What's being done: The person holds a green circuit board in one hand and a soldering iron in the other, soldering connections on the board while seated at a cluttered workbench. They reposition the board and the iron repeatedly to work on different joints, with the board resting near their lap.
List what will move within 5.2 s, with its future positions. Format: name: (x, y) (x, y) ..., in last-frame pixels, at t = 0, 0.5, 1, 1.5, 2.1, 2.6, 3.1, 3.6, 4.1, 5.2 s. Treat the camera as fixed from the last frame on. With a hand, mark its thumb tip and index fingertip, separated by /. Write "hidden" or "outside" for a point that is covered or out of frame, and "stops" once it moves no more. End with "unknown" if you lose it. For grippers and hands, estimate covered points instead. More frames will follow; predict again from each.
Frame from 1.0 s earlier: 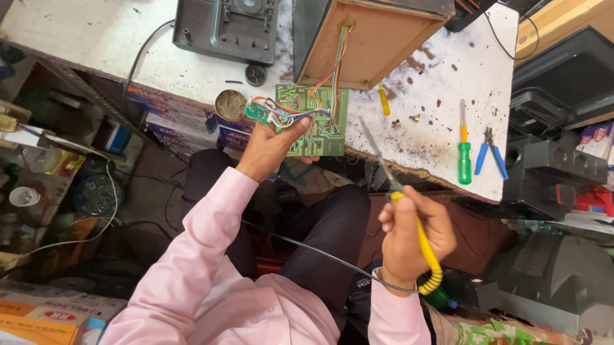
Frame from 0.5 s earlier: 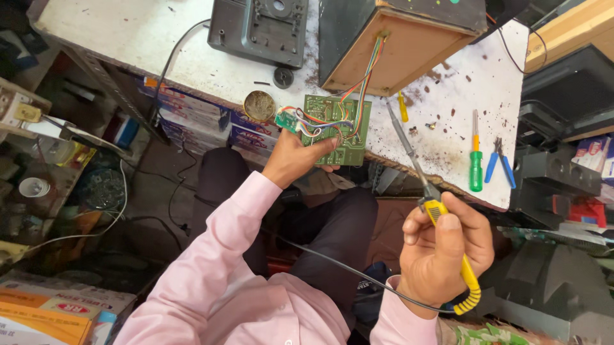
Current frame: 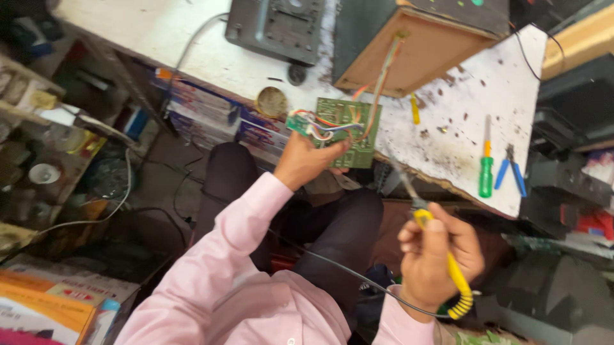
yellow-handled soldering iron: (422, 215) (379, 218) (375, 218) (372, 217) (372, 218) (368, 213) (374, 217) (371, 218) (364, 217) (366, 214)
left hand: (350, 141)/(350, 125) (341, 145)/(345, 136) (338, 145)/(343, 136) (336, 144)/(341, 136) (335, 145)/(340, 137) (336, 145)/(341, 135) (336, 146)/(340, 140) stops
right hand: (437, 222)/(434, 212) (385, 223)/(385, 213) (381, 223)/(382, 213) (378, 223)/(380, 213) (378, 222)/(380, 214) (374, 216)/(376, 208) (381, 222)/(382, 213) (377, 221)/(379, 213) (364, 218)/(371, 209) (368, 217)/(375, 210)

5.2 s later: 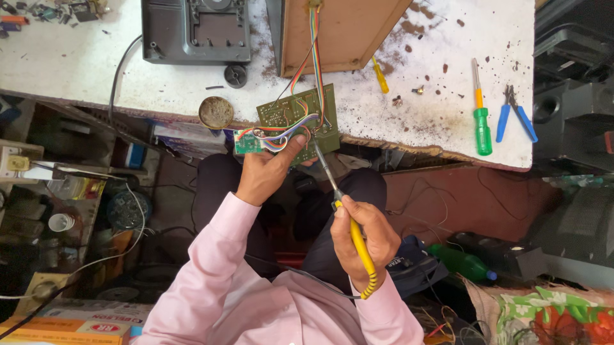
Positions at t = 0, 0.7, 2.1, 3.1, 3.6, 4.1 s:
right hand: (345, 206)/(349, 197) (341, 210)/(346, 203) (330, 208)/(336, 199) (329, 210)/(335, 200) (326, 207)/(331, 197) (332, 206)/(338, 195)

